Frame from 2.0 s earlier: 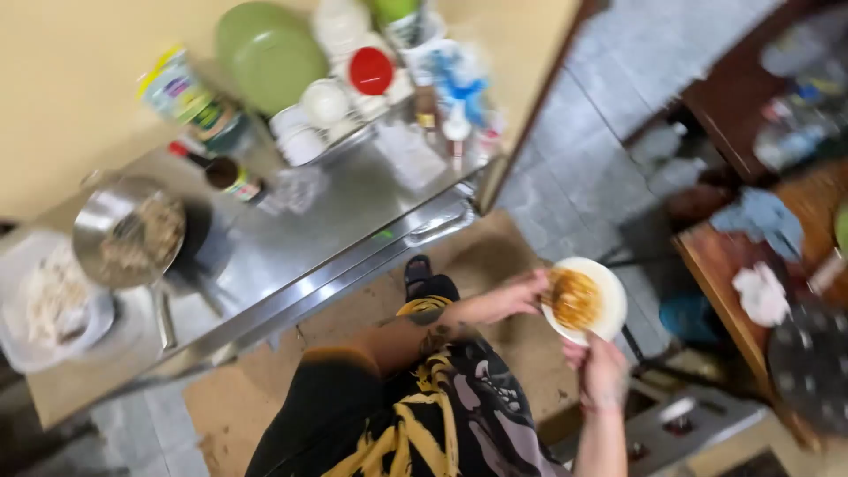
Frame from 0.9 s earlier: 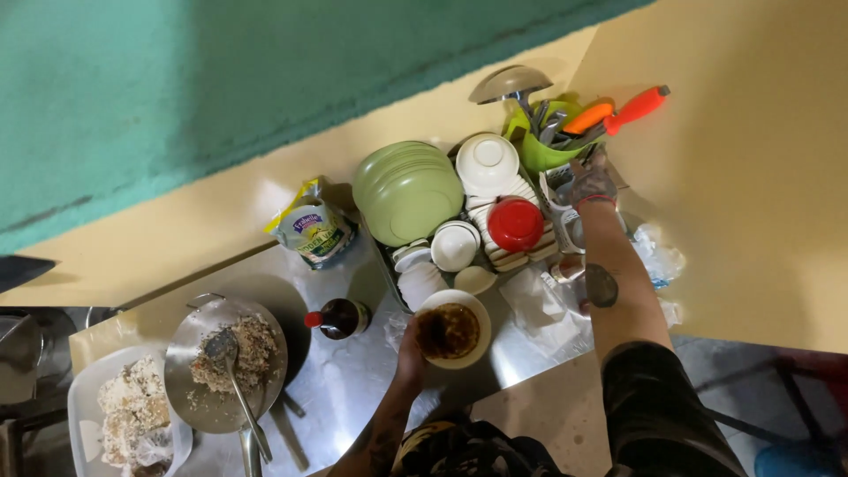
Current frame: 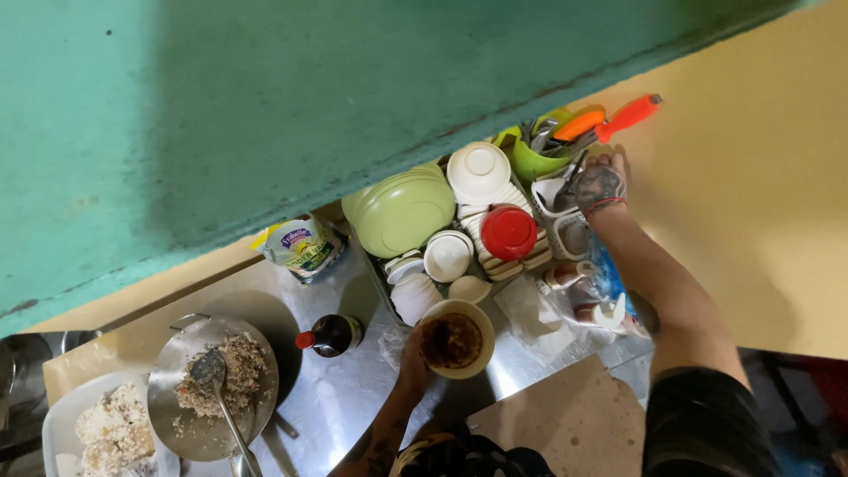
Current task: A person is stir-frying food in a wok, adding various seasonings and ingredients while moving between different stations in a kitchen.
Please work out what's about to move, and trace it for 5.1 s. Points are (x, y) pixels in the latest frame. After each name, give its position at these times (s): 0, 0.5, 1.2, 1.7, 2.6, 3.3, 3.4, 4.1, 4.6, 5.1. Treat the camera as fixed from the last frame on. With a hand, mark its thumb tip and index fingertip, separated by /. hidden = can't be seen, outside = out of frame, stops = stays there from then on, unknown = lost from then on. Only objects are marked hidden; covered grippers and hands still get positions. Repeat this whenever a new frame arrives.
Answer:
white sauce bowl: (456, 339) (580, 373) outside outside outside outside outside outside outside outside
metal spoon: (572, 175) (687, 413) outside outside hidden outside outside outside outside outside
left hand: (417, 326)/(435, 314) (577, 343)/(588, 335) outside outside outside outside outside outside outside outside
right hand: (586, 176)/(591, 169) (702, 462)/(699, 464) outside outside outside outside outside outside outside outside

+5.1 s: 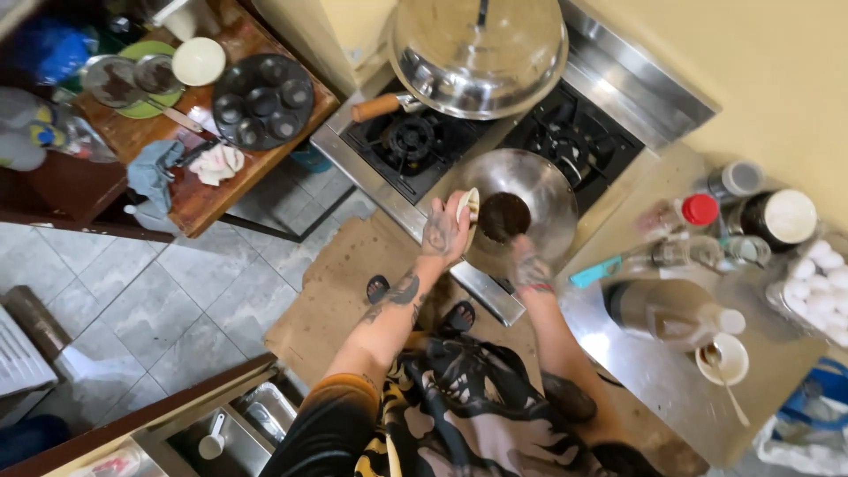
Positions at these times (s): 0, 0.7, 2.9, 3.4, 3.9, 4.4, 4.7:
white sauce bowl: (469, 219) (404, 237) hidden outside outside stops
metal spoon: (510, 231) (537, 236) (508, 254) stops
left hand: (466, 210)/(464, 194) (362, 244)/(373, 233) unknown
right hand: (522, 270)/(524, 252) (554, 267)/(555, 251) (480, 265)/(479, 270) (473, 267)/(476, 274) (473, 370)/(489, 361) (414, 380)/(419, 359) outside

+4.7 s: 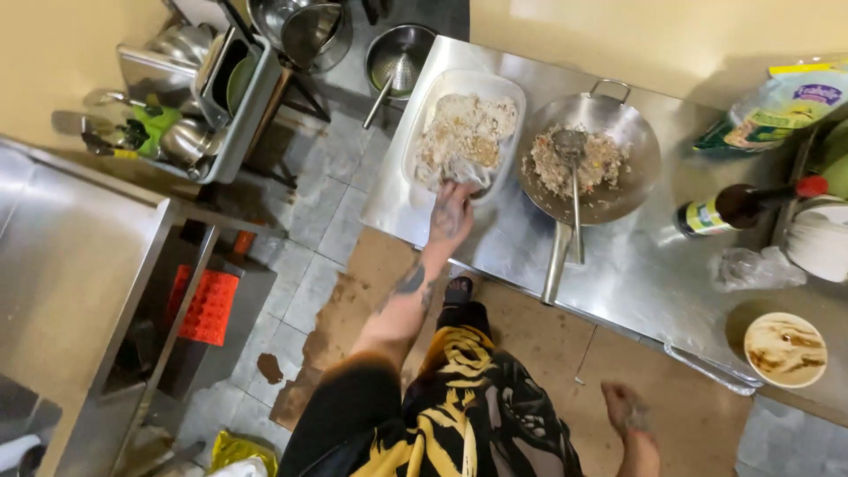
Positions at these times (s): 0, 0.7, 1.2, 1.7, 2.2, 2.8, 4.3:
small plastic bag of meat: (466, 174) (554, 205) outside outside outside outside outside
left hand: (466, 201)/(474, 188) (560, 201)/(559, 198) outside outside outside outside outside
right hand: (603, 381)/(603, 390) (619, 376)/(627, 369) outside outside outside outside outside

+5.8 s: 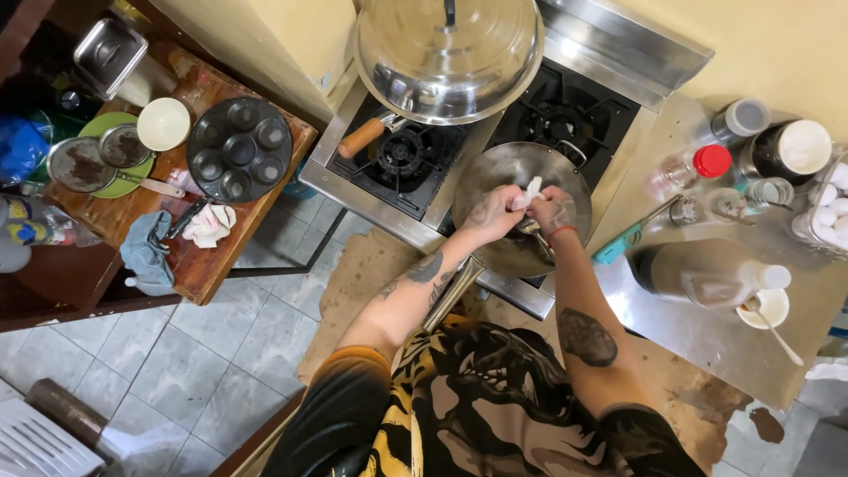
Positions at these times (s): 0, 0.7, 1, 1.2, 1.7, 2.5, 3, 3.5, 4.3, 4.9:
small plastic bag of meat: (527, 196) (523, 196) (519, 202) (523, 199) (541, 212) (620, 241) outside hidden hidden hidden
left hand: (524, 210)/(519, 208) (505, 192)/(500, 190) (511, 185)/(502, 190) (511, 188)/(512, 183) (530, 220)/(532, 211) (461, 254)/(467, 239) (553, 334)/(559, 322) (512, 406)/(507, 392) outside outside
right hand: (534, 199)/(534, 198) (539, 201)/(550, 202) (521, 223)/(531, 235) (539, 224)/(547, 226) (540, 209)/(543, 203) (627, 246)/(629, 237) outside (836, 404)/(845, 391) (556, 400)/(559, 397) (527, 464)/(524, 439)

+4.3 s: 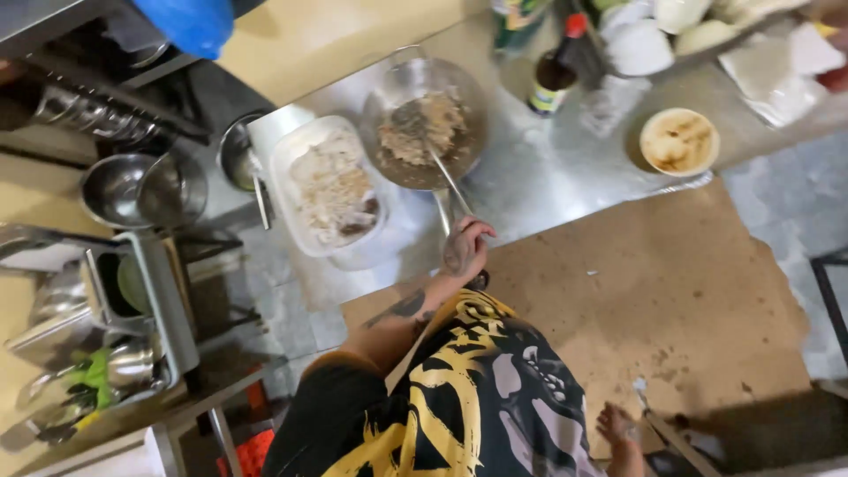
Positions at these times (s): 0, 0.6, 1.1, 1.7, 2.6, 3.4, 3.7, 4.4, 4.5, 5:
small plastic bag of meat: (358, 219) (358, 219) (351, 222) (473, 198) outside outside outside outside outside outside
left hand: (486, 241)/(498, 238) (347, 241)/(340, 228) (333, 241)/(335, 232) (465, 200)/(463, 196) outside outside outside outside outside outside
right hand: (607, 401)/(609, 407) (621, 357)/(627, 365) (618, 336)/(622, 338) (632, 307)/(640, 297) outside outside outside outside outside outside

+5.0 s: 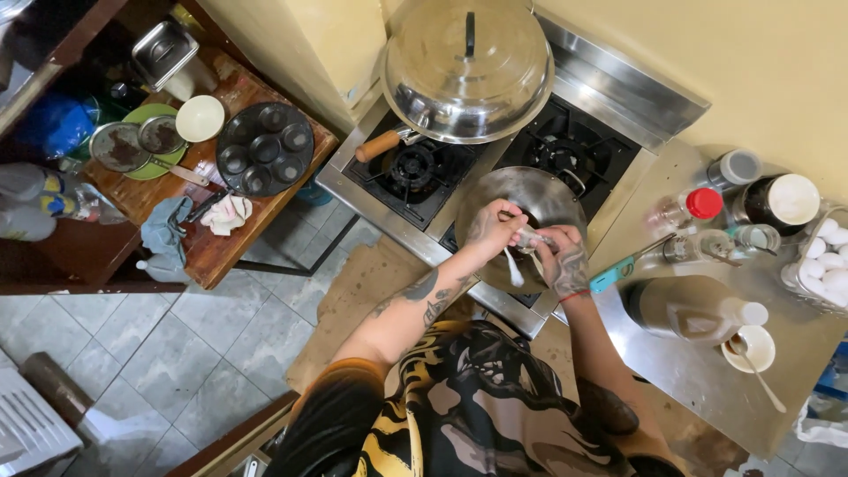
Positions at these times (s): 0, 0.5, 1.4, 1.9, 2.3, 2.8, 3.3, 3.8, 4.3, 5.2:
small plastic bag of meat: (525, 244) (519, 223) (515, 203) (534, 202) (534, 199) (535, 197) (552, 205) (545, 203) (543, 184) (536, 225)
left hand: (524, 217)/(518, 214) (504, 197)/(499, 200) (417, 243)/(412, 242) (413, 262)/(407, 261) (459, 257)/(460, 245) (511, 228)/(509, 203) (538, 229)/(533, 223) (523, 222)/(521, 218) (449, 225)/(454, 214) (463, 240)/(465, 236)
right hand: (530, 242)/(536, 232) (531, 220)/(535, 218) (530, 194)/(539, 194) (542, 188)/(546, 191) (545, 189)/(550, 190) (556, 188)/(563, 187) (574, 183)/(578, 185) (559, 184)/(565, 187) (554, 181)/(558, 181) (550, 197)/(552, 200)

